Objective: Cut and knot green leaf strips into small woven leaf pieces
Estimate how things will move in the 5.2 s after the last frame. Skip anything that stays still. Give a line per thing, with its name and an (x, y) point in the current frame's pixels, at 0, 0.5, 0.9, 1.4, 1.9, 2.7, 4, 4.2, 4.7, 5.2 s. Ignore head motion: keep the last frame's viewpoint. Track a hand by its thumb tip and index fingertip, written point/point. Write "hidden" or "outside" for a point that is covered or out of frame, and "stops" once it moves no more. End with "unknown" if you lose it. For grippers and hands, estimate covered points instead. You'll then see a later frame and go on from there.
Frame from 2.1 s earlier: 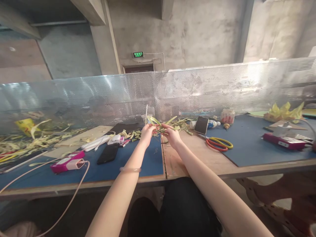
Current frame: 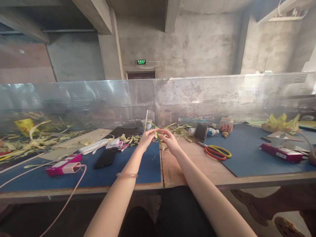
green leaf strip weaving: (157, 133) (159, 133) (160, 135) (161, 135) (159, 134) (159, 134) (162, 132) stops
left hand: (157, 133)/(160, 129) (158, 132)/(160, 127) (158, 136)/(157, 135) (161, 140)/(160, 141) (159, 137)/(157, 135) (159, 135)/(158, 132) (159, 136)/(161, 134) (161, 135)/(163, 134) (163, 135)/(160, 133) (162, 135)/(158, 134)
right hand: (160, 136)/(160, 131) (160, 140)/(157, 133) (162, 138)/(162, 129) (163, 139)/(162, 128) (161, 138)/(162, 128) (160, 142)/(160, 128) (161, 134)/(165, 129) (162, 133)/(167, 128) (164, 132)/(170, 129) (164, 132)/(170, 132)

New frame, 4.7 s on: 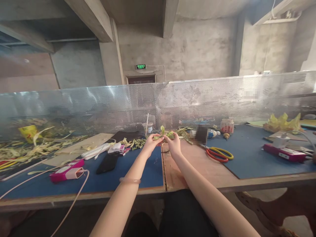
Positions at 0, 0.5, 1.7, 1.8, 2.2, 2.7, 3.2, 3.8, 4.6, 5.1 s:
green leaf strip weaving: (163, 135) (165, 134) (162, 134) (162, 133) (161, 133) (163, 135) (163, 134) (156, 134) (159, 135) (162, 135)
left hand: (164, 138)/(161, 136) (163, 138)/(159, 138) (160, 136)/(158, 134) (159, 136)/(157, 133) (158, 136)/(157, 133) (163, 137)/(163, 135) (162, 137)/(163, 134) (157, 136)/(155, 133) (161, 138)/(158, 136) (164, 140)/(160, 136)
right hand: (165, 136)/(170, 132) (165, 135)/(171, 135) (164, 137)/(170, 128) (163, 138)/(168, 128) (163, 139)/(160, 138) (167, 135)/(172, 124) (167, 133)/(172, 134) (163, 137)/(163, 136) (164, 135)/(167, 136) (164, 136)/(168, 139)

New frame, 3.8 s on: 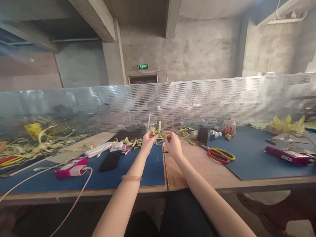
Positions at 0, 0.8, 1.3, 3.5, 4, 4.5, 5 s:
green leaf strip weaving: (159, 134) (161, 134) (164, 134) (169, 136) (168, 136) (166, 135) (164, 135)
left hand: (159, 136)/(157, 133) (163, 138)/(160, 136) (165, 140)/(162, 135) unknown
right hand: (165, 137)/(165, 135) (166, 134)/(169, 136) (166, 135)/(169, 138) (172, 136)/(169, 136) (170, 136)/(171, 138) (168, 136)/(172, 138) (165, 137)/(169, 139)

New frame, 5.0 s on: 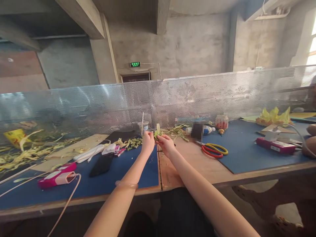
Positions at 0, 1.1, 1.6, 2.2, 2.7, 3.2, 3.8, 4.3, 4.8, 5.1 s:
green leaf strip weaving: (157, 134) (151, 135) (150, 137) (150, 137) (150, 137) (153, 134) (154, 135) (155, 135) (156, 135) (157, 137)
left hand: (152, 132)/(152, 134) (146, 131)/(146, 131) (145, 131)/(146, 130) (142, 130)/(144, 131) (144, 132)/(144, 132) (151, 137)/(151, 135) (151, 138)/(152, 135) (151, 138)/(152, 135) (153, 136)/(154, 136) (154, 138)/(155, 139)
right hand: (158, 136)/(163, 138) (155, 142)/(155, 135) (152, 145)/(154, 129) (151, 148)/(155, 130) (152, 147)/(156, 129) (153, 143)/(160, 128) (154, 144)/(159, 127) (156, 142)/(158, 128) (161, 140)/(156, 127) (162, 142)/(158, 129)

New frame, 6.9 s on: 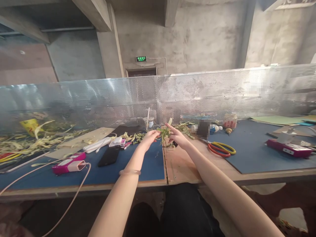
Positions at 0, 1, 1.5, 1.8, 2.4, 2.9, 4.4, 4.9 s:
left hand: (160, 133)/(161, 133) (165, 139)/(161, 135) (166, 139)/(164, 126) (165, 138)/(163, 125) (158, 137)/(161, 127) (163, 133)/(162, 126) (158, 130)/(159, 131) (158, 129)/(159, 129)
right hand: (169, 138)/(166, 124) (173, 136)/(170, 121) (172, 135)/(171, 121) (172, 135)/(171, 120) (177, 137)/(169, 125) (175, 138)/(168, 123) (165, 136)/(162, 125) (166, 137)/(162, 125)

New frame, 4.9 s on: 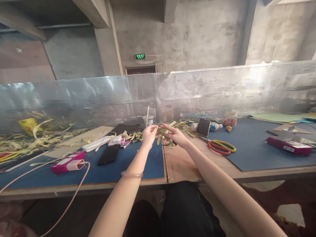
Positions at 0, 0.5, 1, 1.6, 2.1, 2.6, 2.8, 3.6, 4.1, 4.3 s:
left hand: (158, 127)/(159, 127) (161, 128)/(161, 129) (159, 128)/(158, 127) (155, 128)/(153, 125) (164, 133)/(159, 127) (165, 135)/(164, 128) (165, 135)/(164, 127) (165, 132)/(166, 129) (166, 131)/(168, 132) (165, 131)/(168, 133)
right hand: (165, 135)/(162, 123) (161, 134)/(160, 127) (161, 134)/(160, 129) (161, 134)/(160, 127) (164, 132)/(164, 126) (164, 133)/(164, 127) (164, 132)/(165, 126) (165, 132)/(163, 127) (167, 128)/(162, 126) (167, 129)/(164, 125)

